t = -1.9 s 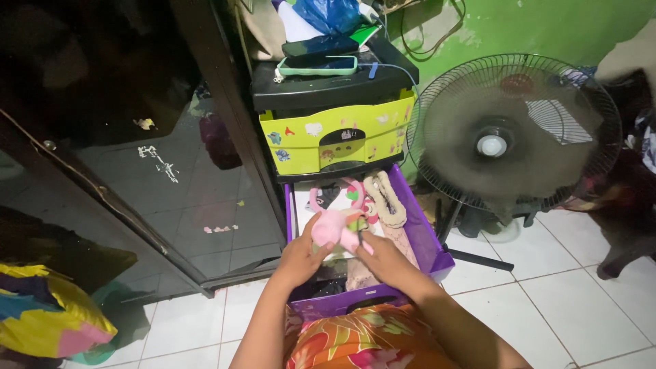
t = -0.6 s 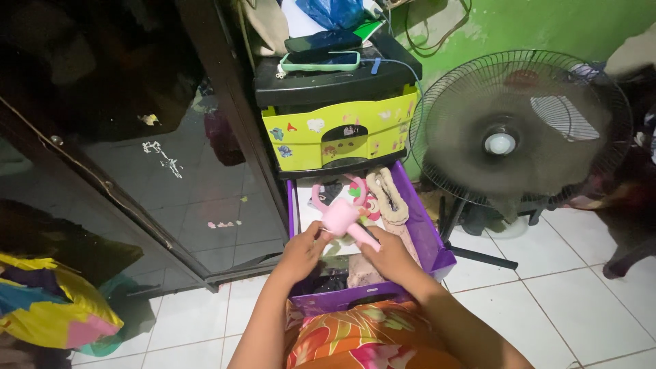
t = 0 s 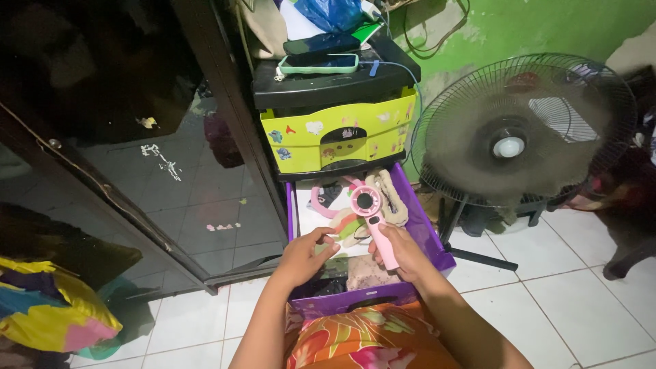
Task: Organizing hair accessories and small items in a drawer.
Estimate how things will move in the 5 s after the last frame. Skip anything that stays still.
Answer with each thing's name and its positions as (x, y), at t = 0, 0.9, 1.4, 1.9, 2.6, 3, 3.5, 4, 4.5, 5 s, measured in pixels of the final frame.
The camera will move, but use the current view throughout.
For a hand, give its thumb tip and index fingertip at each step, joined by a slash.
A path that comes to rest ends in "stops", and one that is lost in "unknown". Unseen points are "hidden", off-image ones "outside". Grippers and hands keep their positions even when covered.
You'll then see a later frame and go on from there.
pink handheld fan: (373, 220) (390, 213) (388, 215) (386, 218) (386, 214) (396, 213) (393, 215) (389, 215) (395, 221) (398, 219)
right hand: (382, 226)/(370, 232) (398, 222)/(380, 216) (390, 230)/(380, 219) (389, 228)/(377, 223) (401, 216)/(380, 218) (408, 214)/(386, 219) (408, 215)/(389, 217) (404, 219)/(387, 210) (406, 220)/(386, 222) (410, 218)/(388, 219)

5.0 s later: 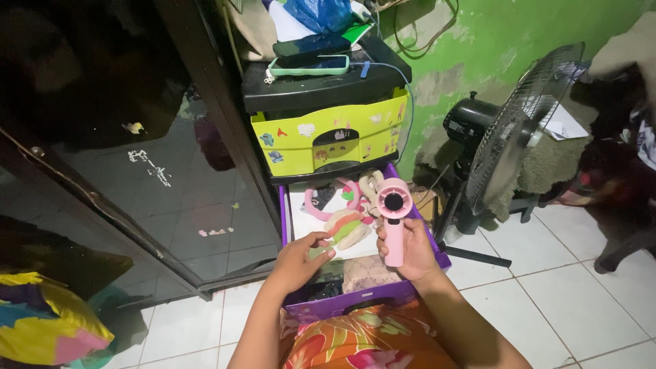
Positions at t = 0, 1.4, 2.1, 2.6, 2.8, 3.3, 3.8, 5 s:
pink handheld fan: (394, 220) (394, 221) (391, 221) (387, 223) (384, 222) (381, 222) (368, 229) (340, 270)
left hand: (333, 254)/(327, 236) (332, 255)/(328, 236) (333, 255)/(328, 237) (333, 254)/(328, 236) (334, 255)/(330, 236) (334, 254)/(329, 234) (333, 251)/(330, 234) (328, 273)/(329, 239)
right hand: (405, 219)/(383, 221) (404, 221)/(381, 222) (402, 221)/(379, 221) (399, 222)/(378, 225) (399, 223)/(378, 227) (396, 223)/(377, 225) (378, 229)/(364, 234) (359, 268)/(355, 267)

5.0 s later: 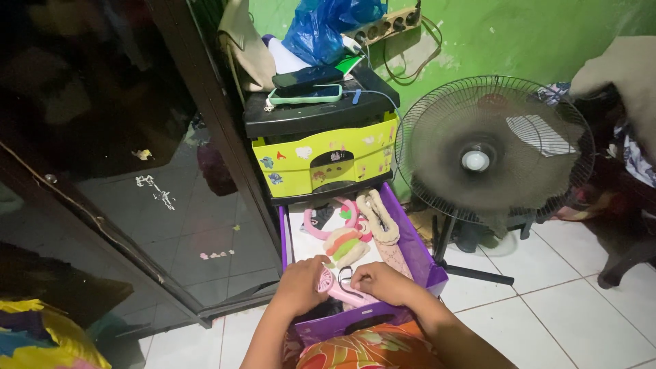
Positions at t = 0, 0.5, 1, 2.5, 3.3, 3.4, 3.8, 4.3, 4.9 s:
pink handheld fan: (338, 290) (339, 294) (345, 303) (360, 207) (365, 258) (362, 262) (338, 237) (339, 249) (338, 251)
black polka-dot hair bow: (325, 310) (325, 310) (325, 310) (325, 310) (325, 310) (325, 310) (325, 310) (312, 304) (316, 304)
left hand: (326, 294)/(326, 260) (330, 305)/(327, 269) (336, 315)/(324, 292) (315, 181)/(309, 148) (355, 290)/(353, 244) (349, 278)/(346, 251) (325, 250)/(322, 242) (325, 255)/(319, 245) (324, 256)/(317, 249)
right hand: (357, 288)/(353, 287) (355, 291)/(360, 290) (382, 293)/(395, 280) (404, 222)/(404, 193) (395, 267)/(386, 242) (390, 271)/(381, 246) (370, 273)/(370, 253) (343, 313)/(321, 310) (346, 310)/(335, 305)

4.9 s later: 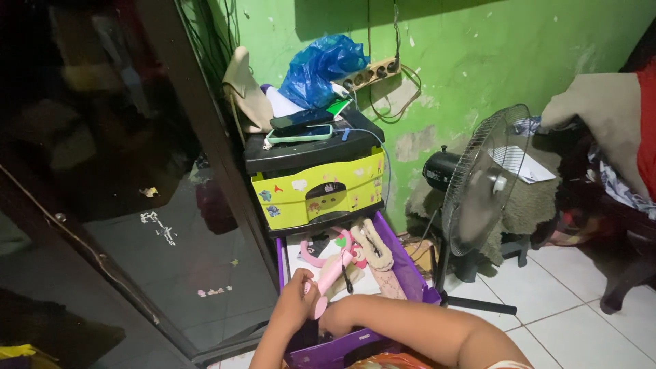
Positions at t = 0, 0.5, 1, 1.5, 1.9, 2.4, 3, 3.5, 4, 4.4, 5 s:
pink handheld fan: (328, 279) (325, 289) (332, 310) (333, 326) stops
black polka-dot hair bow: (310, 336) (351, 275) (349, 294) (340, 301) (326, 292) (337, 278) (338, 276) (335, 283) (332, 289) (332, 285) (333, 292)
left hand: (316, 285)/(309, 278) (318, 291)/(314, 282) (325, 312)/(317, 296) (323, 310)/(324, 292) (330, 296)/(323, 285) (315, 277)/(318, 274) (323, 287)/(319, 271) (325, 292)/(324, 287) (323, 291)/(318, 286) (324, 295)/(316, 276) (329, 309)/(323, 300)
right hand: (339, 341)/(328, 337) (357, 261)/(354, 258) (357, 317)/(348, 293) (348, 320)/(348, 307) (333, 303)/(327, 279) (346, 275)/(350, 263) (347, 275)/(351, 261) (344, 284)/(342, 257) (337, 297)/(336, 279) (339, 290)/(341, 282) (338, 302)/(338, 291)

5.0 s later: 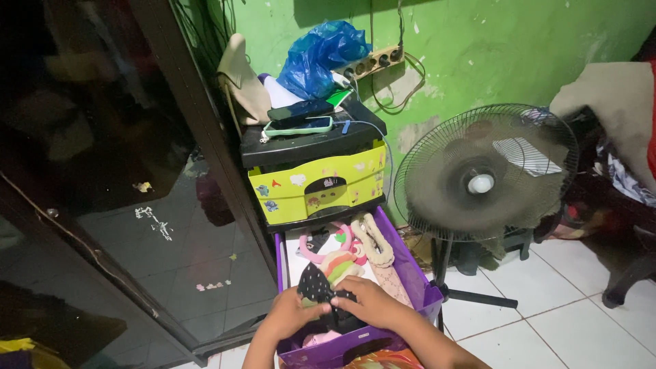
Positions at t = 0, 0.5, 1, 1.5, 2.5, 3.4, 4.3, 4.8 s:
black polka-dot hair bow: (330, 295) (336, 274) (326, 295) (317, 299) (328, 312) (330, 321) (336, 328) (338, 328)
left hand: (327, 310)/(321, 301) (319, 298)/(321, 291) (328, 305)/(317, 303) (314, 295)/(308, 297) (321, 336)/(328, 311) (322, 343)/(327, 313) (331, 340)/(329, 305) (333, 340)/(329, 305)
right hand: (336, 304)/(336, 292) (344, 281)/(341, 269) (336, 311)/(337, 297) (334, 314)/(334, 294) (339, 325)/(345, 312) (339, 312)/(339, 311) (338, 321)/(341, 319) (340, 318)/(333, 307)

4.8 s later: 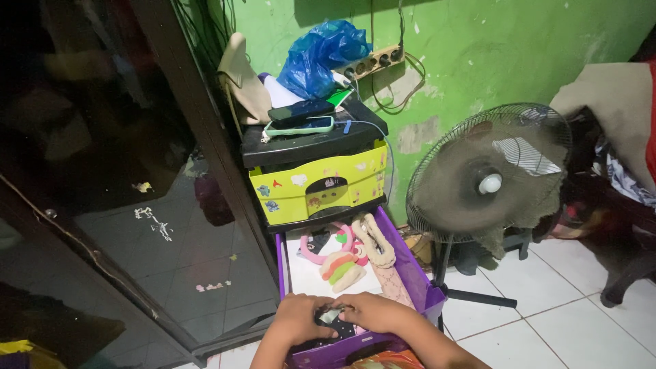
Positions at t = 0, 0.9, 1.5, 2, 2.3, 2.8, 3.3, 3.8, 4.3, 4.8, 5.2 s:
pink headband with plush burger: (334, 256) (334, 256) (327, 257) (330, 257) (329, 258) (333, 259) (335, 267) (340, 269) (348, 280) (348, 284) (343, 280)
left hand: (335, 340)/(331, 305) (335, 331)/(332, 298) (332, 326)/(331, 295) (336, 324)/(331, 294) (333, 323)/(332, 296) (322, 266)/(317, 254) (320, 274)/(323, 265) (320, 273)/(321, 257) (333, 289)/(330, 276) (329, 274)/(321, 241) (318, 253)/(312, 243)
right hand: (342, 318)/(335, 307) (339, 319)/(342, 313) (330, 256)/(336, 238) (328, 257)/(336, 256) (323, 254)/(327, 245) (332, 266)/(331, 256) (330, 270)/(327, 258) (334, 268)/(338, 267) (343, 254)/(347, 242) (342, 246)/(334, 236) (345, 241)/(339, 236)

